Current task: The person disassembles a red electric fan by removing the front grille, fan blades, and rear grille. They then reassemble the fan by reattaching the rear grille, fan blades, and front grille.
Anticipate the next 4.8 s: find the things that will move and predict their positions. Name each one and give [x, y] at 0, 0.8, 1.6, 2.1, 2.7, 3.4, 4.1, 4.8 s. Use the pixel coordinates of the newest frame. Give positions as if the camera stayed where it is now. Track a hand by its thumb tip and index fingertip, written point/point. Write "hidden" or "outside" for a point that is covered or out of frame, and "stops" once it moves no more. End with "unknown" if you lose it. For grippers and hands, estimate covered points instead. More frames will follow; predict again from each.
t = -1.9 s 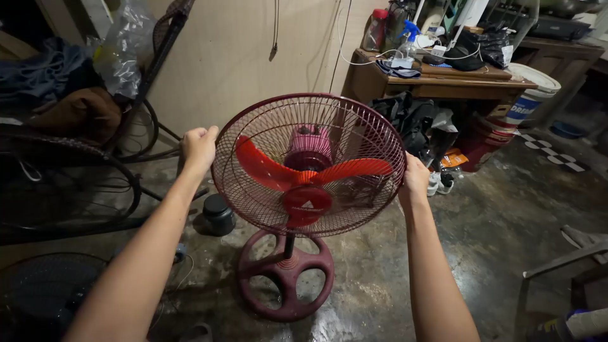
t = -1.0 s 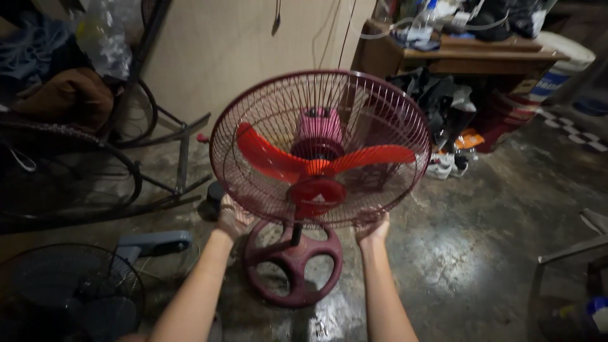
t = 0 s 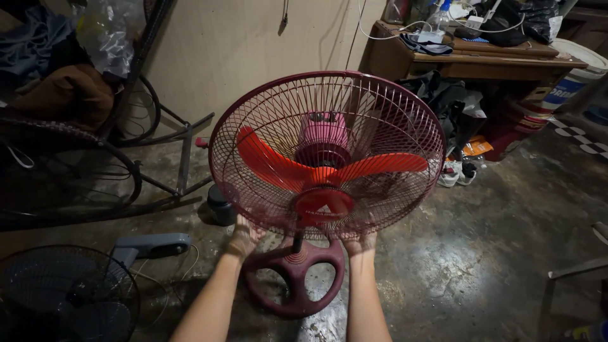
maroon front fan grille with red badge: [324, 180] [329, 179] [328, 193] outside outside outside outside outside
left hand: [240, 208]/[260, 207] [210, 130]/[181, 96] [275, 152]/[219, 66] [30, 296]/[75, 260] [215, 334]/[198, 328] outside/[213, 341] [226, 299]/[241, 296] [243, 296]/[274, 310]
right hand: [368, 210]/[355, 201] [363, 240]/[341, 233] [388, 241]/[367, 243] [391, 302]/[361, 295] outside outside [332, 301]/[294, 318] [356, 308]/[289, 311]

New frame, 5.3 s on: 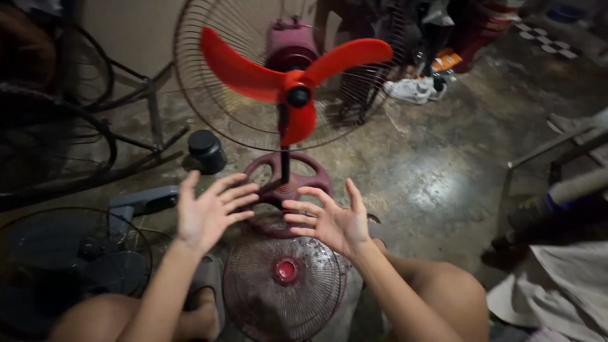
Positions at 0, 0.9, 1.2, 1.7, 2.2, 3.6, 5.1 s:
red three-blade fan propeller: [296, 89] [296, 89] [296, 89] [296, 89] [286, 92] [281, 97] [294, 92]
black blade cap: [297, 96] [297, 96] [297, 96] [297, 96] [286, 99] [284, 104] [297, 102]
left hand: [192, 172]/[243, 177] [168, 186]/[226, 168] [164, 185]/[221, 165] [235, 136]/[232, 111] [244, 100]/[204, 73] [242, 99]/[208, 55] [257, 65]/[261, 46]
right hand: [349, 178]/[299, 190] [376, 174]/[325, 175] [373, 171]/[324, 172] [299, 118]/[304, 112] [290, 97]/[308, 100] [283, 117]/[300, 116] [305, 92]/[297, 120]

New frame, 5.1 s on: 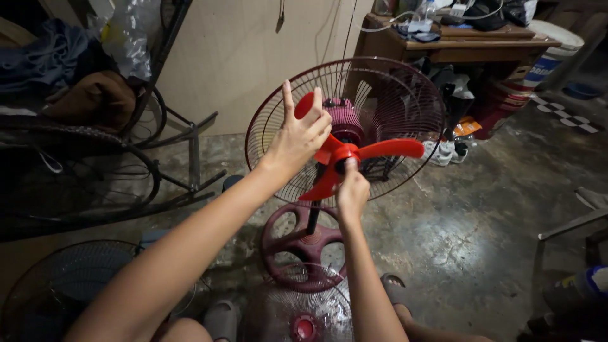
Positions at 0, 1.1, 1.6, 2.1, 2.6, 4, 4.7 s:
red three-blade fan propeller: [344, 159] [353, 154] [358, 158] [348, 159] [345, 160] [347, 159] [350, 154]
black blade cap: [345, 166] [361, 162] [367, 165] [347, 166] [347, 166] [345, 166] [346, 160]
left hand: [316, 135]/[320, 120] [312, 160]/[315, 151] [320, 168]/[322, 156] [296, 156]/[307, 142] [293, 151]/[304, 137] [295, 151]/[306, 136] [286, 159]/[310, 133]
right hand: [351, 157]/[340, 181] [359, 161]/[366, 161] [383, 156]/[366, 169] [355, 191]/[366, 167] [335, 204]/[330, 203] [364, 187]/[349, 176] [363, 167]/[353, 164]

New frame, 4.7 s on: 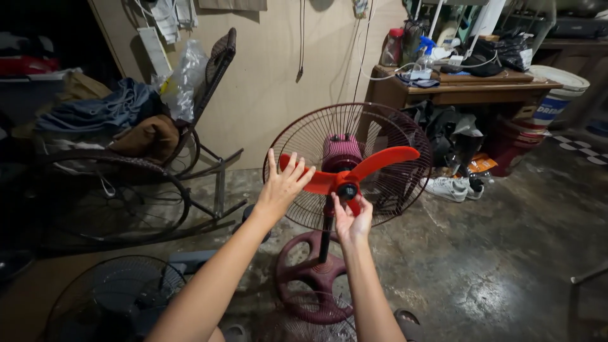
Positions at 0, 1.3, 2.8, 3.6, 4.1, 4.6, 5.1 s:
red three-blade fan propeller: [346, 184] [346, 187] [343, 186] [344, 187] [344, 203] [326, 310] outside
black blade cap: [347, 191] [347, 195] [341, 217] [364, 198] [366, 214] [344, 322] outside
left hand: [293, 188]/[312, 166] [295, 187]/[309, 171] [296, 186]/[308, 171] [300, 185]/[309, 173] [298, 196]/[309, 183] [281, 279]/[297, 245] [293, 275]/[297, 254]
right hand: [362, 198]/[354, 195] [362, 213]/[348, 204] [364, 212]/[348, 204] [359, 199]/[361, 192] [362, 212]/[362, 206] [340, 320]/[340, 312] outside

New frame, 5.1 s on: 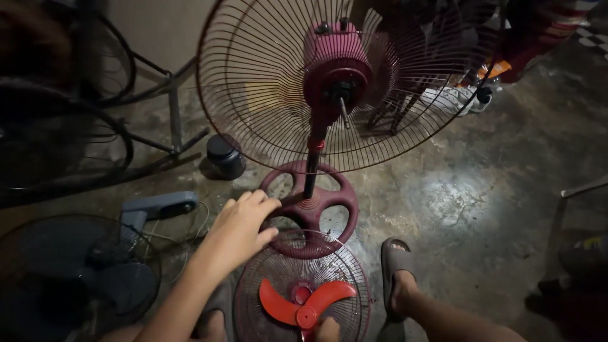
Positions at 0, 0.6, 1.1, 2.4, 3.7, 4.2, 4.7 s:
red three-blade fan propeller: [307, 315] [303, 329] stops
black blade cap: [332, 289] [323, 321] [323, 321] hidden hidden hidden hidden
left hand: [273, 232]/[277, 204] [266, 202]/[262, 183] [165, 149]/[244, 135] [157, 157]/[232, 132] [218, 194]/[253, 187] [216, 140]/[256, 136] [248, 161]/[296, 161]
right hand: [335, 286]/[338, 288] [348, 211]/[348, 209] [444, 140]/[348, 135] [434, 150]/[353, 137] [412, 173]/[346, 161] unknown

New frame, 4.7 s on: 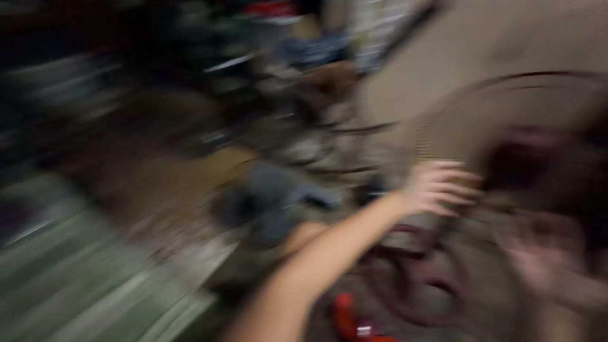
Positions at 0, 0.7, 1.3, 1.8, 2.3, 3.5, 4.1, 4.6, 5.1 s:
black rear grille lock nut: [535, 158] [535, 158] [535, 158] [535, 158] [535, 158] [531, 162] [532, 165] [529, 173] [533, 172]
left hand: [445, 155]/[477, 170] [418, 142]/[453, 154] [408, 132]/[450, 144] [403, 131]/[462, 155] [407, 135]/[465, 159] [419, 141]/[419, 137] stops
right hand: outside outside/[559, 208] [580, 230]/[530, 191] [605, 242]/[538, 193] [599, 249]/[530, 200] [511, 164]/[556, 171] [513, 166]/[560, 171] [536, 165]/[534, 184] [559, 178]/[537, 189]

